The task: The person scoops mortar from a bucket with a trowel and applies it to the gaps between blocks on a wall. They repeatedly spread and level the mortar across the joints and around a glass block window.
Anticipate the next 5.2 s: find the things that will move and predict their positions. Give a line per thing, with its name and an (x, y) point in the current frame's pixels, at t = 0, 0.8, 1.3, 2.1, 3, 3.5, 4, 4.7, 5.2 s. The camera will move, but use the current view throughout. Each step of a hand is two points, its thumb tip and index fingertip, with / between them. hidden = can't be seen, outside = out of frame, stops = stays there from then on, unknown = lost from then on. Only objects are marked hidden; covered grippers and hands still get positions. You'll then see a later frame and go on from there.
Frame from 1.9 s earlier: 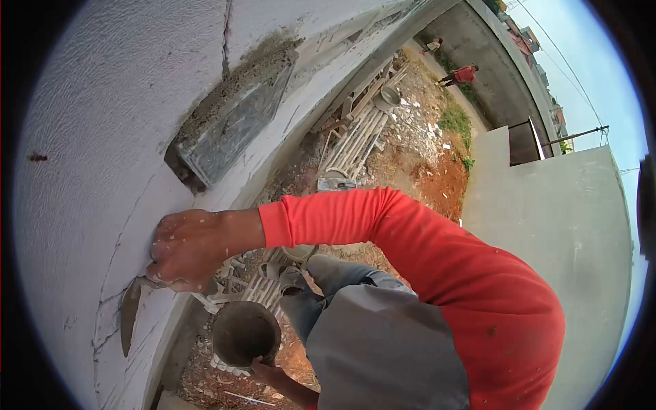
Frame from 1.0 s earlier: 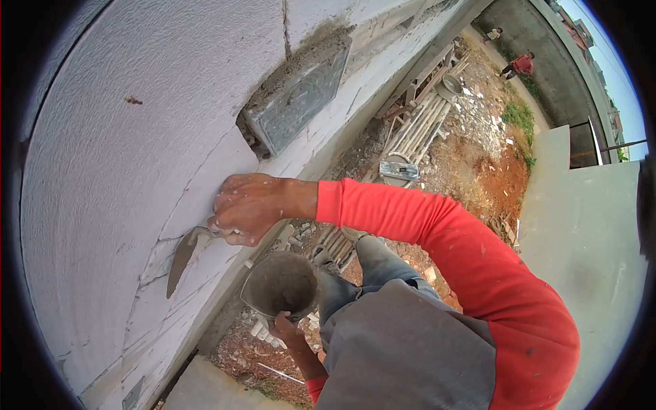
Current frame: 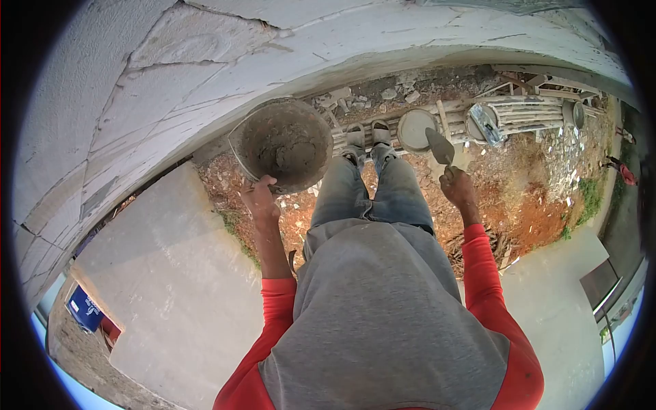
pointed trowel with wooden handle: (446, 157) (338, 137) (328, 164) (352, 160) (373, 128) (389, 165) (369, 154) (378, 33) (323, 158)
mortar bucket with wire handle: (285, 146) (332, 143) (328, 142) (340, 144) (317, 145) (283, 145) (274, 152) (268, 158) (286, 151)
left hand: (272, 178)/(265, 170) (299, 164)/(299, 142) (297, 165)/(296, 142) (314, 170)/(310, 146) (295, 169)/(294, 150) (255, 171)/(251, 150) (247, 174)/(245, 159) (245, 181)/(243, 165) (258, 167)/(260, 148)
right hand: (444, 176)/(447, 173) (339, 167)/(348, 158) (335, 182)/(342, 179) (368, 184)/(373, 169) (366, 174)/(359, 160) (379, 200)/(365, 178) (356, 183)/(345, 171) (342, 52)/(340, 68) (322, 194)/(331, 192)

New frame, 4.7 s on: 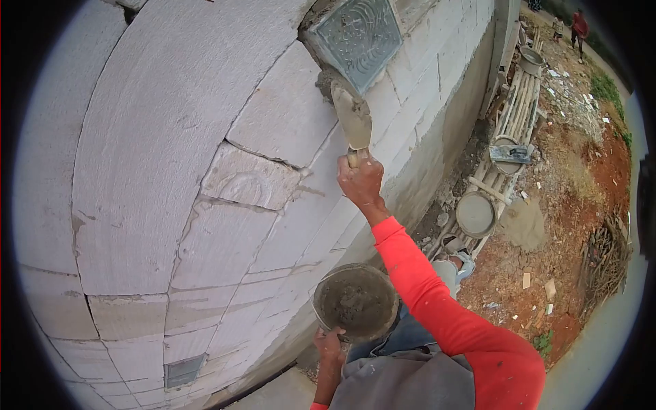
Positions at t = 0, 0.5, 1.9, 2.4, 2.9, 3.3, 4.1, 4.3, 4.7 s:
pointed trowel with wooden handle: (356, 133) (401, 271) (502, 254) (378, 173) (368, 176) (334, 145) (261, 106) (286, 140) (314, 82)
mortar bucket with wire handle: (356, 303) (367, 285) (346, 298) (345, 296) (344, 301) (342, 299) (340, 290) (346, 286) (350, 285)
left hand: (342, 332)/(334, 319) (347, 309)/(342, 293) (334, 327)/(325, 315) (334, 327)/(324, 317) (332, 330)/(323, 321) (330, 331)/(320, 320) (331, 319)/(322, 308) (335, 315)/(325, 302) (336, 316)/(326, 302)
right hand: (347, 162)/(355, 175) (418, 302)/(426, 295) (395, 191)/(446, 172) (337, 197)/(341, 192) (365, 195)/(365, 204) (350, 149)/(337, 160) (275, 111)/(256, 133) (297, 150)/(290, 180) (317, 103)/(322, 131)

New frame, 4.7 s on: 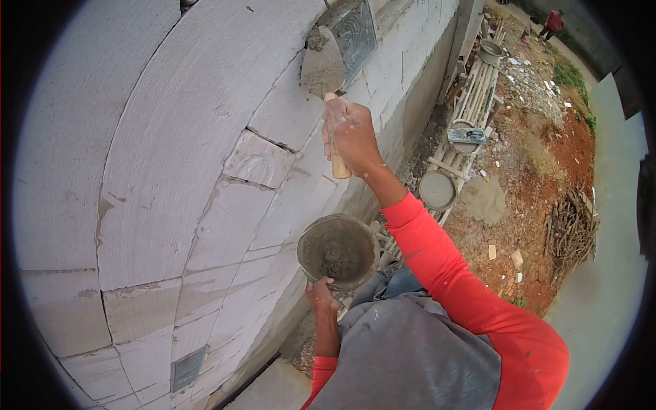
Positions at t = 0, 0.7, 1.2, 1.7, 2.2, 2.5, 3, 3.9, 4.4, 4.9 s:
pointed trowel with wooden handle: (325, 84) (330, 132) (324, 150) (380, 217) (374, 226) (367, 262) (377, 141) (345, 113) (313, 124) (317, 126)
mortar bucket with wire handle: (337, 252) (341, 250) (341, 251) (364, 238) (362, 232) (362, 241) (343, 257) (344, 264) (348, 258) (353, 253)
left hand: (329, 281)/(318, 271) (333, 278)/(322, 267) (331, 280)/(321, 267) (348, 265)/(342, 247) (345, 254)/(337, 238) (347, 265)/(340, 249) (333, 282)/(324, 268) (332, 289)/(324, 280) (336, 283)/(327, 272) (340, 278)/(332, 266)
right hand: (328, 99)/(329, 120) (339, 136)/(332, 148) (335, 163)/(338, 182) (393, 247)/(397, 236) (386, 245)/(385, 241) (382, 273)/(388, 274) (349, 195)/(350, 170) (351, 149)/(350, 153) (333, 133)/(325, 157) (335, 138)/(334, 163)

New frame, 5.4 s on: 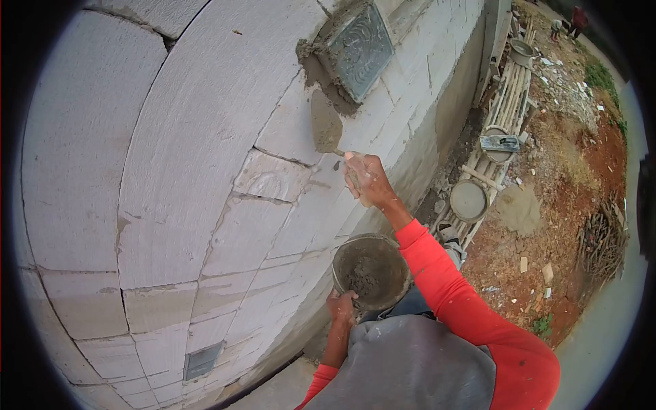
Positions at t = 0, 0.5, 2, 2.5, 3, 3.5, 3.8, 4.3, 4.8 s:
pointed trowel with wooden handle: (329, 142) (347, 105) (328, 110) (288, 135) (353, 115) (337, 136) (347, 151) (295, 127) (385, 150)
right hand: (347, 154)/(348, 176) (361, 117)/(353, 141) (348, 115)/(338, 147) (316, 136)/(316, 167) (362, 124)/(358, 151) (345, 144)/(350, 167) (355, 157)/(350, 175) (310, 132)/(304, 160) (383, 176)/(390, 170)

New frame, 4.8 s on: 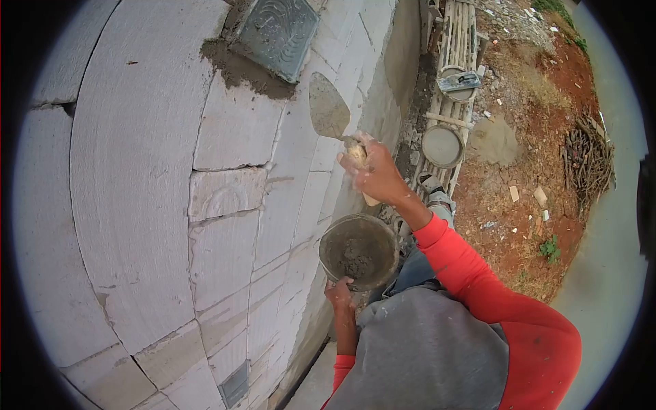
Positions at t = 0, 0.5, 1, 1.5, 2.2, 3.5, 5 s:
pointed trowel with wooden handle: (334, 125) (355, 57) (353, 58) (322, 55) (319, 56) (342, 71) (285, 71)
right hand: (338, 154)/(347, 144) (345, 86)/(341, 98) (329, 94)/(331, 104) (331, 88)/(334, 95) (324, 85)/(329, 91) (319, 116)/(321, 119) (307, 82)/(327, 89)

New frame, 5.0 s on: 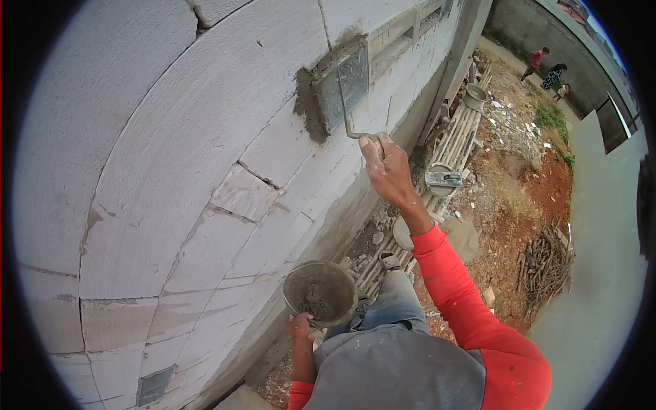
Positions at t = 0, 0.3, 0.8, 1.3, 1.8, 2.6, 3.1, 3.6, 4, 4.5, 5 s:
pointed trowel with wooden handle: (347, 125) (370, 61) (301, 89) (287, 111) (288, 135) (294, 120) (306, 126) (306, 137) (297, 159) (308, 159) (342, 171)
mortar bucket with wire handle: (320, 294) (311, 300) (310, 298) (305, 300) (299, 312) (303, 311) stops
left hand: (309, 317)/(300, 307) (304, 323)/(295, 315) (308, 324)/(299, 315) (302, 328)/(292, 321) (295, 338)/(287, 332) (297, 338)/(290, 334) (296, 337)/(290, 332) (297, 341)/(290, 333) (300, 334)/(293, 330) (302, 335)/(294, 330) (303, 340)/(294, 333)
right hand: (363, 141)/(367, 151) (388, 72)/(386, 86) (303, 94)/(302, 104) (290, 140)/(298, 149) (291, 155)/(293, 170) (296, 151)/(303, 159) (316, 149)/(321, 159) (315, 159)/(320, 167) (306, 175)/(310, 186) (309, 173)/(309, 190) (349, 186)/(355, 196)

